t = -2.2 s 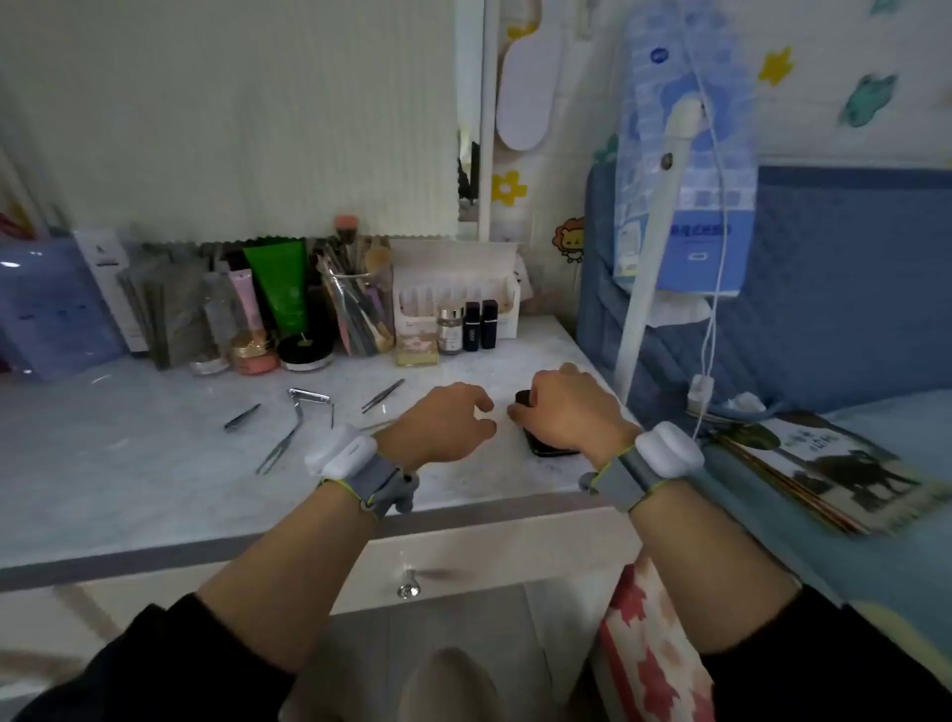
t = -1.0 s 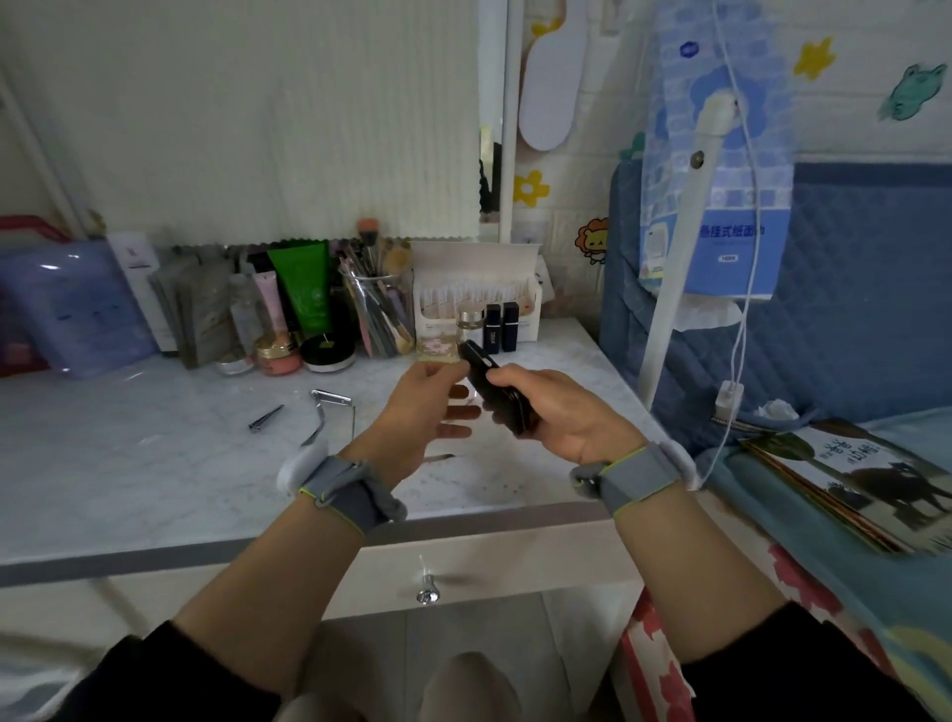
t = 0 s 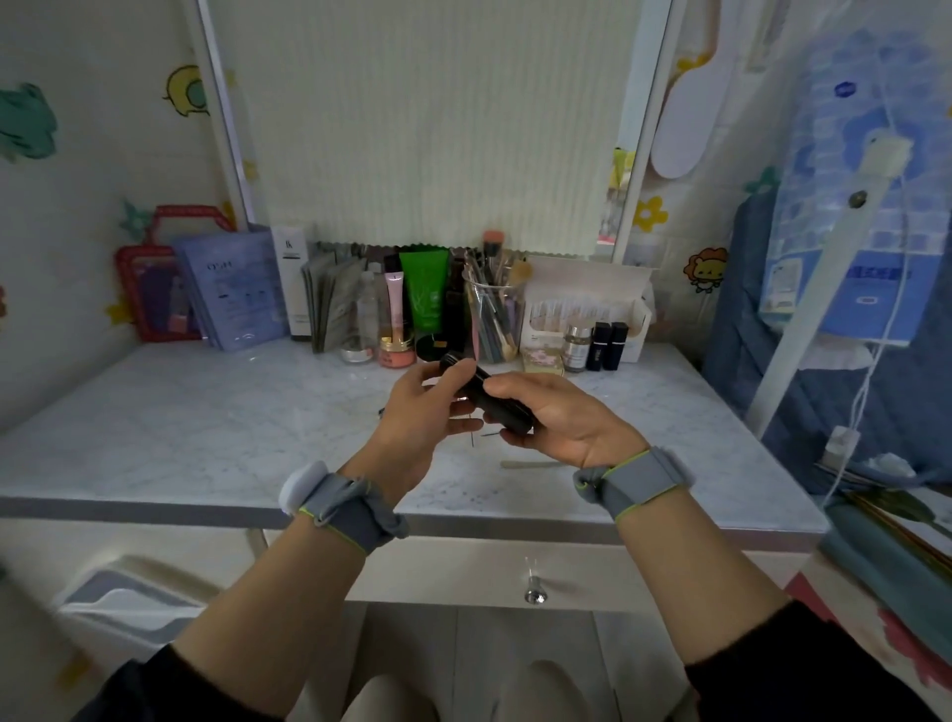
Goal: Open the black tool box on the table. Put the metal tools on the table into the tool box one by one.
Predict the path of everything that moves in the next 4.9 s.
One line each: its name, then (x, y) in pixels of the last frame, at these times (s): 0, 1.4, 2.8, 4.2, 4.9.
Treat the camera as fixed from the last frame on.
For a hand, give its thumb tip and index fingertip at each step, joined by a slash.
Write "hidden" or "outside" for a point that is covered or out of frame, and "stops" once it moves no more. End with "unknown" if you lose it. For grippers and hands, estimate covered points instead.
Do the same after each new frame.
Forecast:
black hinged tool case: (488, 395) (553, 392) (551, 446) (541, 483) (541, 483)
flat metal nail file: (531, 464) (531, 464) hidden (441, 473) (440, 489)
left hand: (469, 361)/(462, 368) (528, 460)/(527, 459) (450, 457)/(446, 470) (411, 477)/(432, 470) (422, 496)/(425, 499)
right hand: (482, 386)/(475, 390) (582, 380)/(572, 385) (575, 423)/(566, 430) (458, 496)/(467, 491) (463, 498)/(445, 487)

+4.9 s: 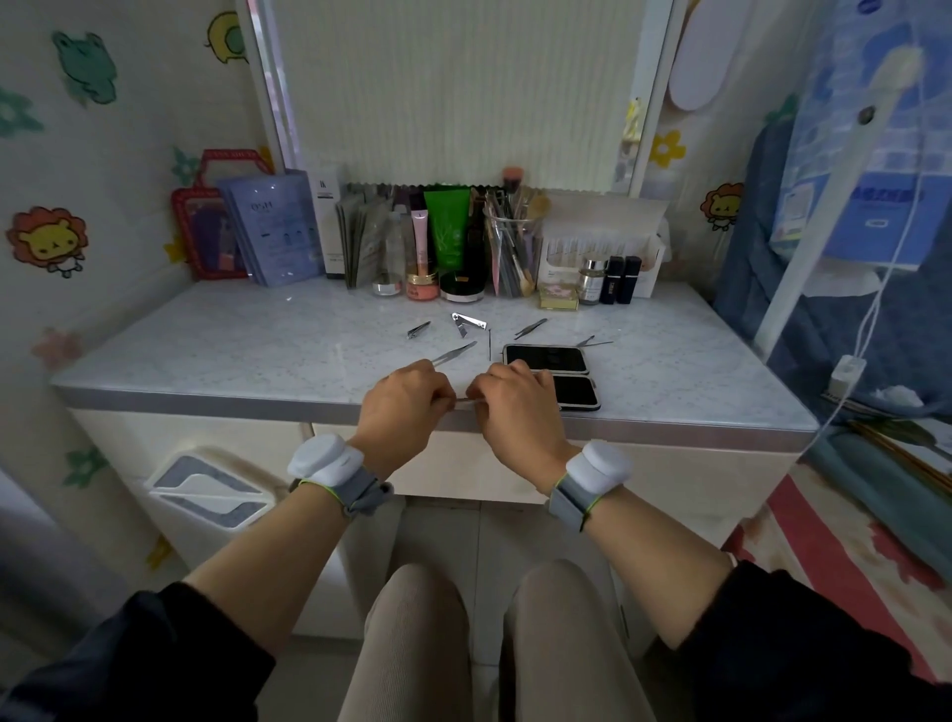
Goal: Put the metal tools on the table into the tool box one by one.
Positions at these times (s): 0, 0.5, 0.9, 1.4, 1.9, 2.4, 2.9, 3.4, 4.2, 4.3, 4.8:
flat metal nail file: (463, 399) (495, 358) (533, 371) (534, 391) (539, 390) (541, 392) stops
left hand: (447, 393)/(450, 398) (476, 361)/(474, 370) (492, 372)/(499, 380) (483, 384)/(486, 386) (499, 391)/(498, 388) (526, 389)/(509, 391) (529, 391)/(510, 391) (530, 390)/(508, 392) (558, 339)/(541, 348) (563, 338)/(552, 345) (594, 344)/(573, 344)
right hand: (482, 394)/(467, 388) (523, 352)/(513, 343) (564, 369)/(559, 363) (568, 388)/(562, 380) (570, 391)/(562, 384) (558, 385)/(567, 385) (569, 389)/(563, 384) (565, 391)/(563, 386) (611, 350)/(609, 351) (611, 346)/(610, 346) (596, 345)/(596, 339)

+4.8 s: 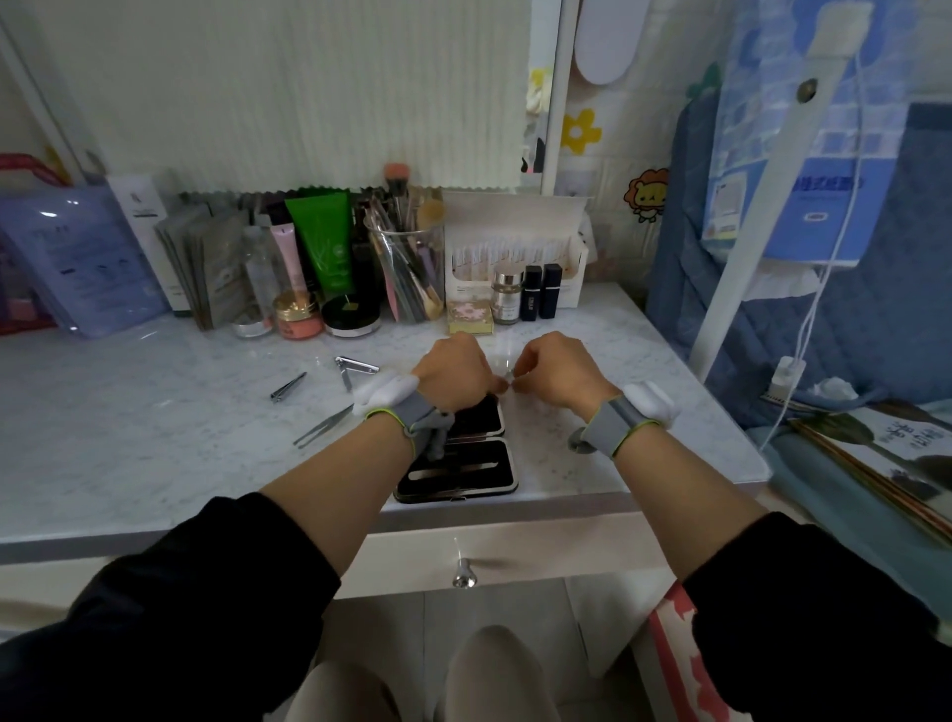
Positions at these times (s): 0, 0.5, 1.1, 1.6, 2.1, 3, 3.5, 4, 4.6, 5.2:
thin metal pick: (506, 378) (500, 379) (495, 382) (490, 368) (462, 384) (437, 486) (437, 482) (435, 482) (437, 483) (449, 481)
left hand: (510, 386)/(486, 384) (491, 374)/(468, 380) (487, 374)/(471, 384) (474, 361)/(474, 364) (442, 379)/(445, 383) (368, 485)/(367, 494) (370, 489)/(370, 496) (398, 490)/(393, 478) (395, 490)/(396, 481) (424, 479)/(427, 481)
right hand: (514, 383)/(514, 375) (512, 374)/(515, 374) (506, 385)/(525, 394) (500, 363)/(505, 371) (474, 381)/(477, 385) (465, 497)/(459, 476) (465, 499)/(459, 475) (468, 498)/(458, 472) (465, 500)/(457, 474) (472, 477)/(471, 472)

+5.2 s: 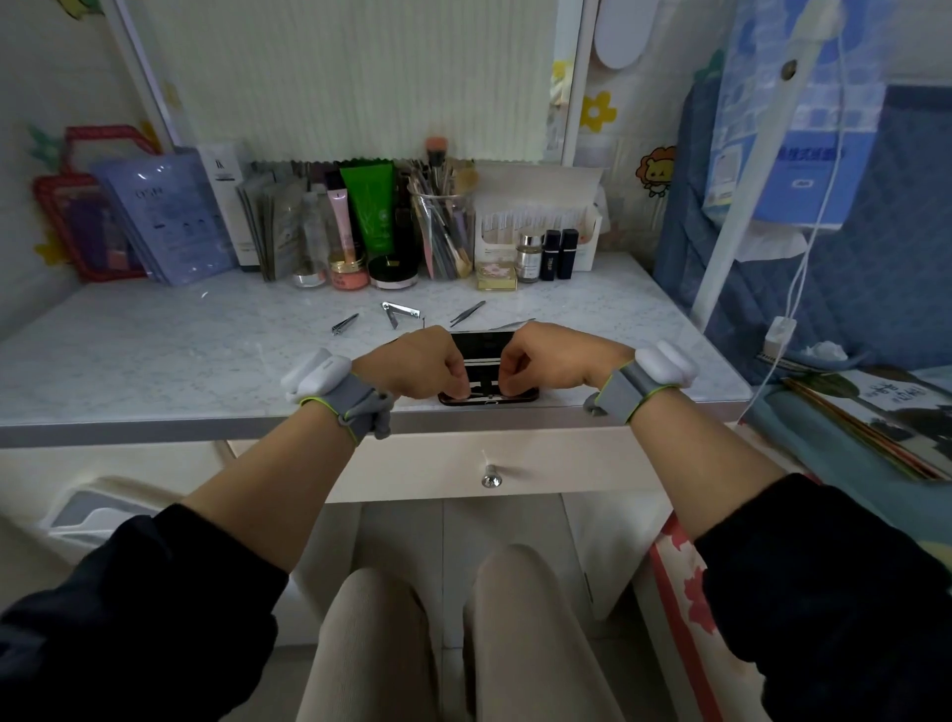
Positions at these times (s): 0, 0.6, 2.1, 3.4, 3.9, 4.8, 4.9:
slim metal needle tool: (510, 325) (510, 325) (517, 319) (510, 321) (498, 306) (464, 362) (463, 364)
left hand: (463, 389)/(465, 391) (469, 389)/(463, 392) (501, 323)/(493, 324) (497, 318)/(495, 324) (492, 301)/(484, 309) (441, 372)/(442, 376) (439, 374)/(437, 380)
right hand: (502, 387)/(501, 386) (504, 388)/(501, 387) (526, 320)/(525, 313) (522, 315)/(526, 323) (506, 305)/(506, 311) (479, 366)/(484, 371) (486, 368)/(488, 372)

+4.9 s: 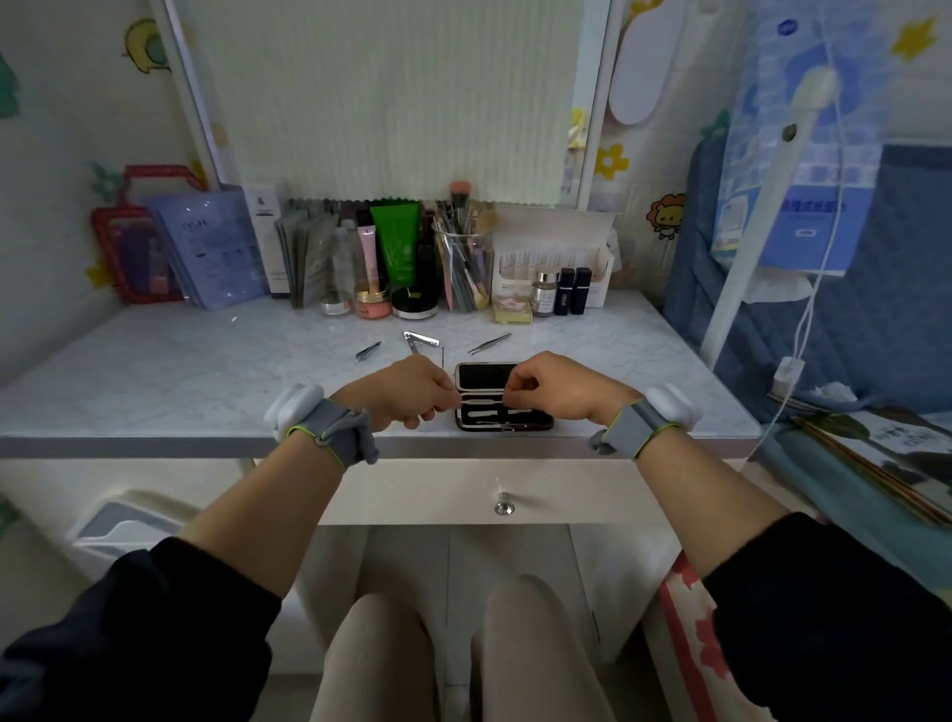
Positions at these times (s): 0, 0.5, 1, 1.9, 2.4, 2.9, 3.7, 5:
slim metal needle tool: (482, 393) (488, 418) (488, 421) (497, 420) stops
left hand: (458, 402)/(456, 408) (435, 418)/(436, 425) (446, 417)/(446, 417) (484, 418)/(461, 413) (464, 408)/(460, 408) (474, 408)/(468, 412) (473, 402)/(466, 410) (444, 349)/(436, 355)
right hand: (503, 397)/(505, 402) (515, 432)/(513, 412) (521, 432)/(513, 411) (516, 415)/(514, 414) (520, 412)/(517, 415) (528, 413)/(525, 416) (524, 403)/(523, 403) (495, 345)/(499, 347)

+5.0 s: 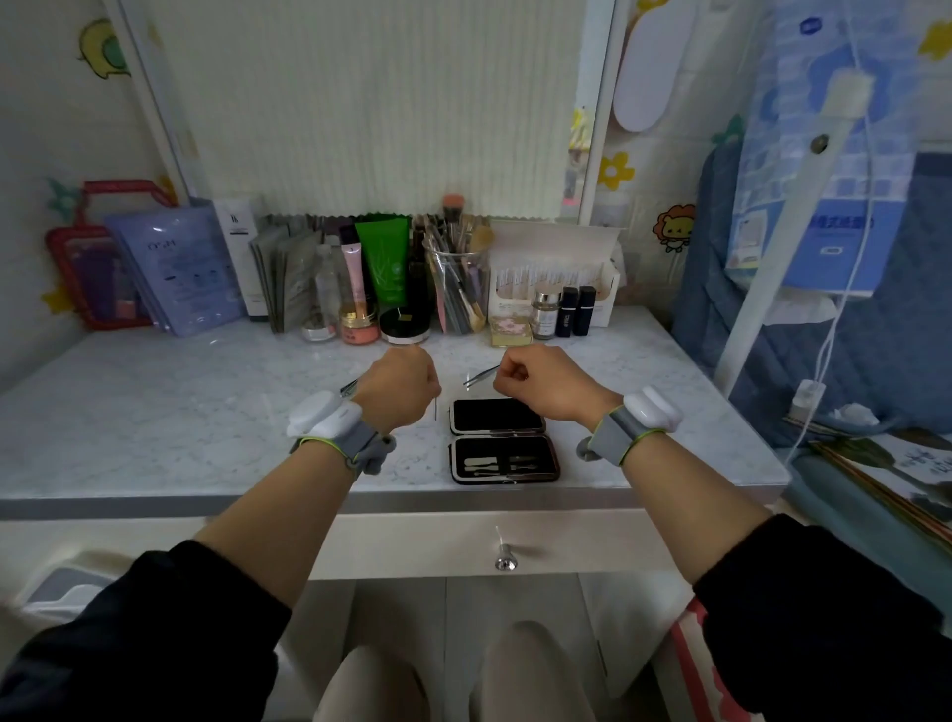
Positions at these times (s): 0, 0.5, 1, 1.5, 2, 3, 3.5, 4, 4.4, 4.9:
thin metal rod tool: (436, 408) (445, 398) (451, 397) (452, 384) (471, 394) (490, 445) (488, 449) (498, 450) stops
left hand: (437, 384)/(429, 390) (443, 409)/(425, 402) (447, 398)/(427, 397) (439, 386)/(424, 401) (456, 391)/(454, 393) (437, 437)/(440, 438) (446, 437)/(453, 437) (462, 436)/(470, 442) (475, 439)/(476, 442) (467, 438)/(457, 448)
right hand: (494, 381)/(499, 382) (467, 379)/(469, 380) (464, 390)/(455, 388) (463, 380)/(460, 377) (485, 389)/(483, 388) (520, 449)/(517, 437) (521, 450)/(517, 439) (520, 449)/(516, 437) (523, 442)/(525, 442) (528, 438)/(531, 442)

